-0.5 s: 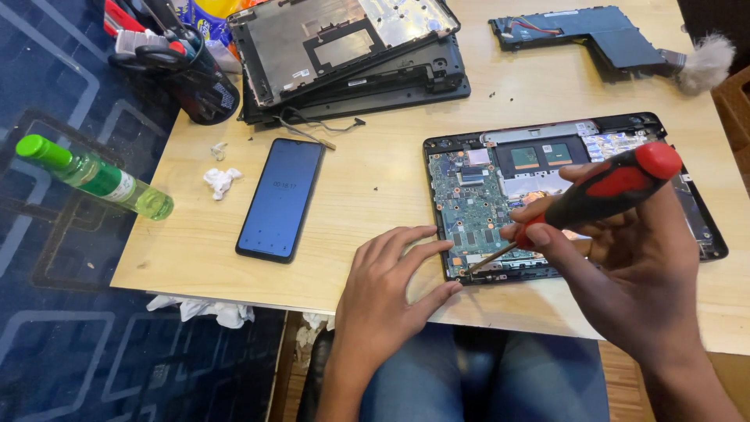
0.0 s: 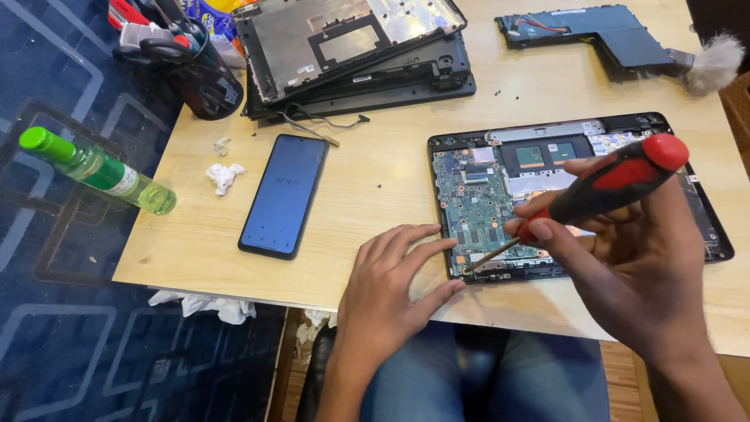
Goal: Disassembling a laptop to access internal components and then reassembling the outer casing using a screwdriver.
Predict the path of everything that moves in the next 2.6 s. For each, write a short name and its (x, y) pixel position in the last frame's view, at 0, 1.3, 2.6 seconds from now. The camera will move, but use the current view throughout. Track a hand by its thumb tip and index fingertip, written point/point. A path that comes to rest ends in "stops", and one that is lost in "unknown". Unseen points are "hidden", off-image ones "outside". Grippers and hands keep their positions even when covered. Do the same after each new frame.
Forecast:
red and black screwdriver: (582, 198) (612, 207) (518, 163)
left hand: (462, 285)/(454, 242) (613, 228)/(686, 159) (535, 149)/(646, 91)
right hand: (536, 229)/(573, 173) (548, 249)/(543, 232) (500, 222)/(510, 180)

